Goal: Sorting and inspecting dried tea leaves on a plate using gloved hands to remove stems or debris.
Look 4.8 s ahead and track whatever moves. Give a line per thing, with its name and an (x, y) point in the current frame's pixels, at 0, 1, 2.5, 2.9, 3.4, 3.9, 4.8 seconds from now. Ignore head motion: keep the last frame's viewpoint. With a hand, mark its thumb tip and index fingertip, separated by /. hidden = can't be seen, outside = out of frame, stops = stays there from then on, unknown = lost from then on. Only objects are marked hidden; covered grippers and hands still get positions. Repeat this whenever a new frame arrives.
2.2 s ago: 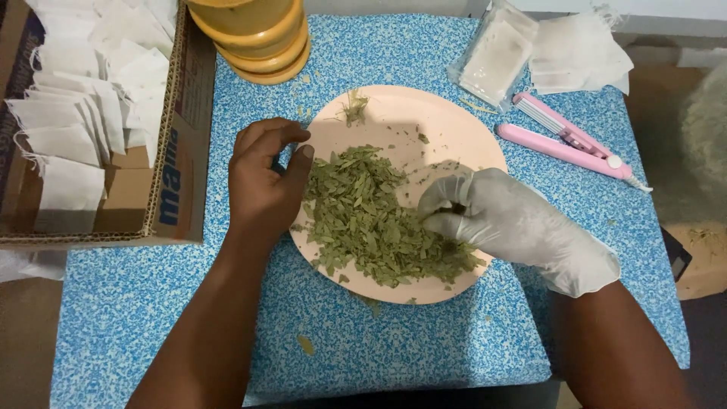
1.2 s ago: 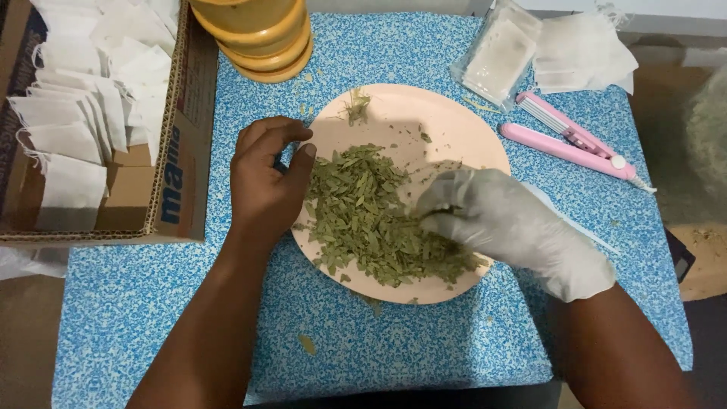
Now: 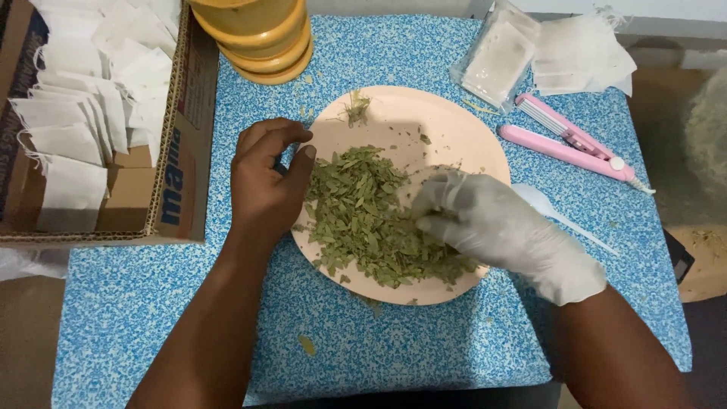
left hand: (303, 146)/(311, 136) (303, 146)/(311, 137) (305, 146)/(311, 137) (303, 146)/(311, 136) (305, 147)/(311, 137) (304, 147)/(312, 137) (278, 145)/(282, 134)
right hand: (422, 223)/(414, 224) (423, 248)/(410, 236) (409, 201)/(391, 194) (410, 198)/(391, 184) (434, 198)/(423, 192) (437, 200)/(431, 192) (448, 210)/(427, 206)

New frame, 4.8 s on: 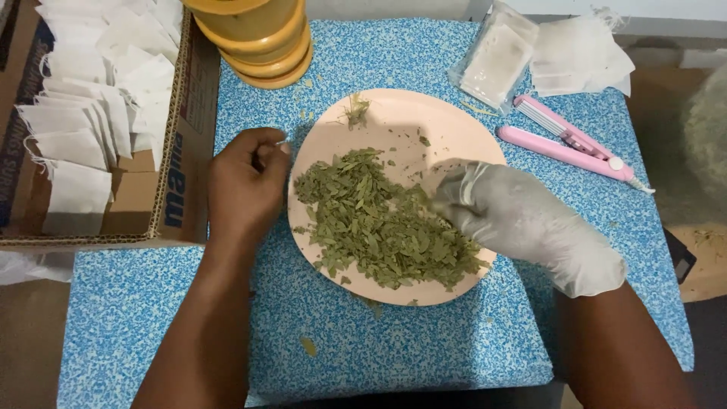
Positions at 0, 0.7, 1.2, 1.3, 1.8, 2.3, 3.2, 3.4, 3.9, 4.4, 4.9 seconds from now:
left hand: (277, 148)/(281, 136) (288, 153)/(293, 140) stops
right hand: (446, 211)/(425, 207) (386, 203)/(360, 188) (405, 202)/(391, 188) (404, 205)/(391, 192) (389, 200)/(374, 188) (414, 200)/(409, 188) (421, 194)/(407, 184) (421, 202)/(410, 196) (413, 187)/(396, 181) (392, 197)/(373, 177) (417, 194)/(401, 186)

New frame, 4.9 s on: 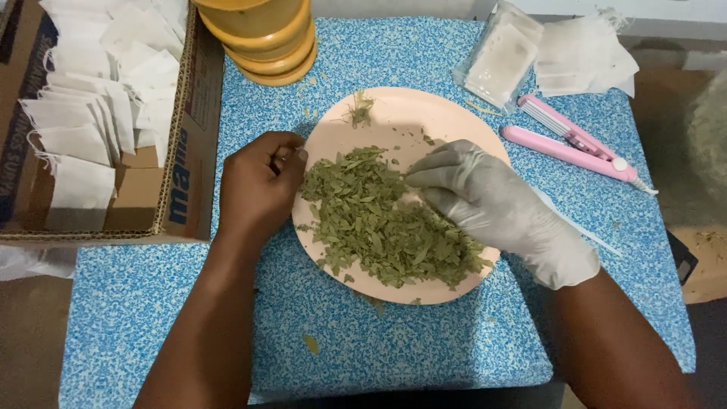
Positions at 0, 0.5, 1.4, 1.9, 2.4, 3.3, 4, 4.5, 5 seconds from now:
pale pink plate: (402, 195) (402, 195) (402, 195) (403, 196) (399, 198) (404, 193) (392, 212) (390, 224) (387, 224)
pile of dried green tea leaves: (379, 224) (380, 224) (379, 224) (380, 223) (382, 222) (381, 213) (361, 220) (353, 217) (349, 218)
left hand: (294, 150)/(301, 139) (297, 151)/(302, 139) (295, 152)/(301, 140) (287, 178)/(295, 160) (287, 155)/(297, 135) (289, 172)/(294, 153) (290, 155)/(286, 148) (282, 142)/(281, 123) (285, 141)/(284, 125)
right hand: (422, 193)/(406, 184) (419, 205)/(406, 196) (423, 189)/(405, 173) (411, 167)/(402, 144) (428, 192)/(415, 182) (438, 205)/(427, 192) (430, 238)/(428, 228) (431, 256)/(424, 244) (394, 230)/(376, 205)

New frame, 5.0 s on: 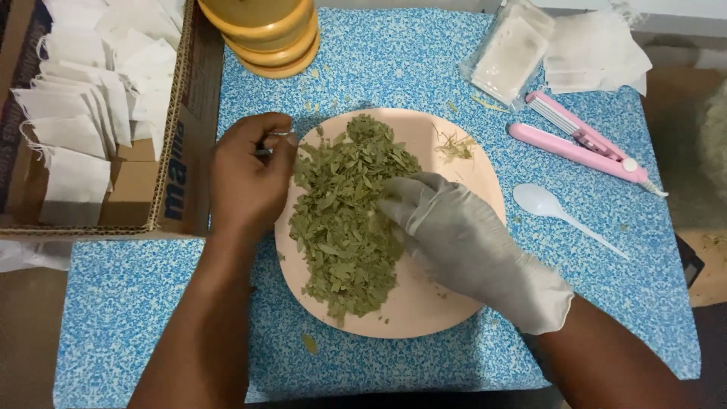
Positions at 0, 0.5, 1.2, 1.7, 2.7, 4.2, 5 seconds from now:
right hand: (396, 230)/(379, 204) (396, 238)/(394, 231) (377, 256)/(365, 248) (406, 282)/(396, 284) (381, 319)/(383, 326) (409, 264)/(376, 258) (395, 242)/(367, 217)

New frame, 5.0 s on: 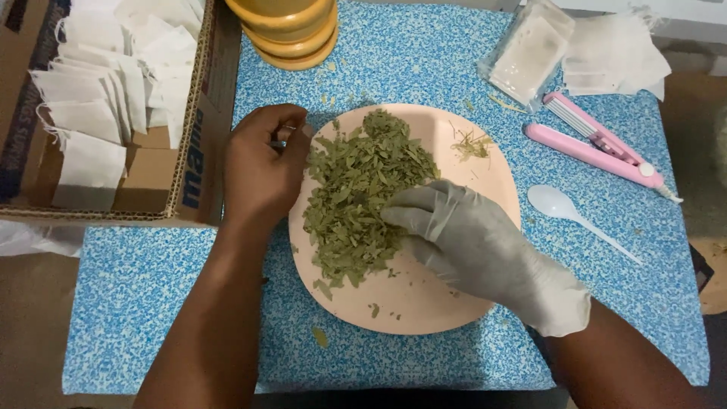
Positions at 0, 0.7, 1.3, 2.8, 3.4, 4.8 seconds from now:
right hand: (409, 238)/(382, 213) (384, 228)/(371, 215) (416, 246)/(401, 233) (386, 239)/(377, 225) (405, 254)/(393, 246) (414, 253)/(390, 234)

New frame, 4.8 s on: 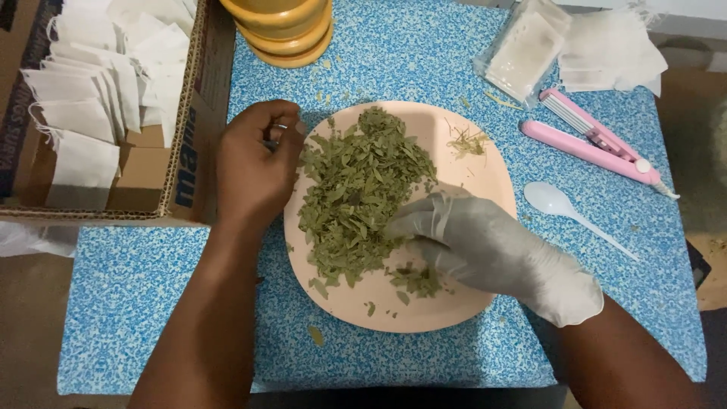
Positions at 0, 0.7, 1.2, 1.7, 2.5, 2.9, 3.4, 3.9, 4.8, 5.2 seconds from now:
right hand: (410, 251)/(386, 232) (396, 275)/(359, 269) (411, 278)/(372, 264) (395, 288)/(369, 277) (415, 258)/(388, 238) (411, 284)/(374, 275) (418, 268)/(386, 262) (412, 272)/(377, 265) (409, 258)/(379, 245) (412, 262)/(377, 252)

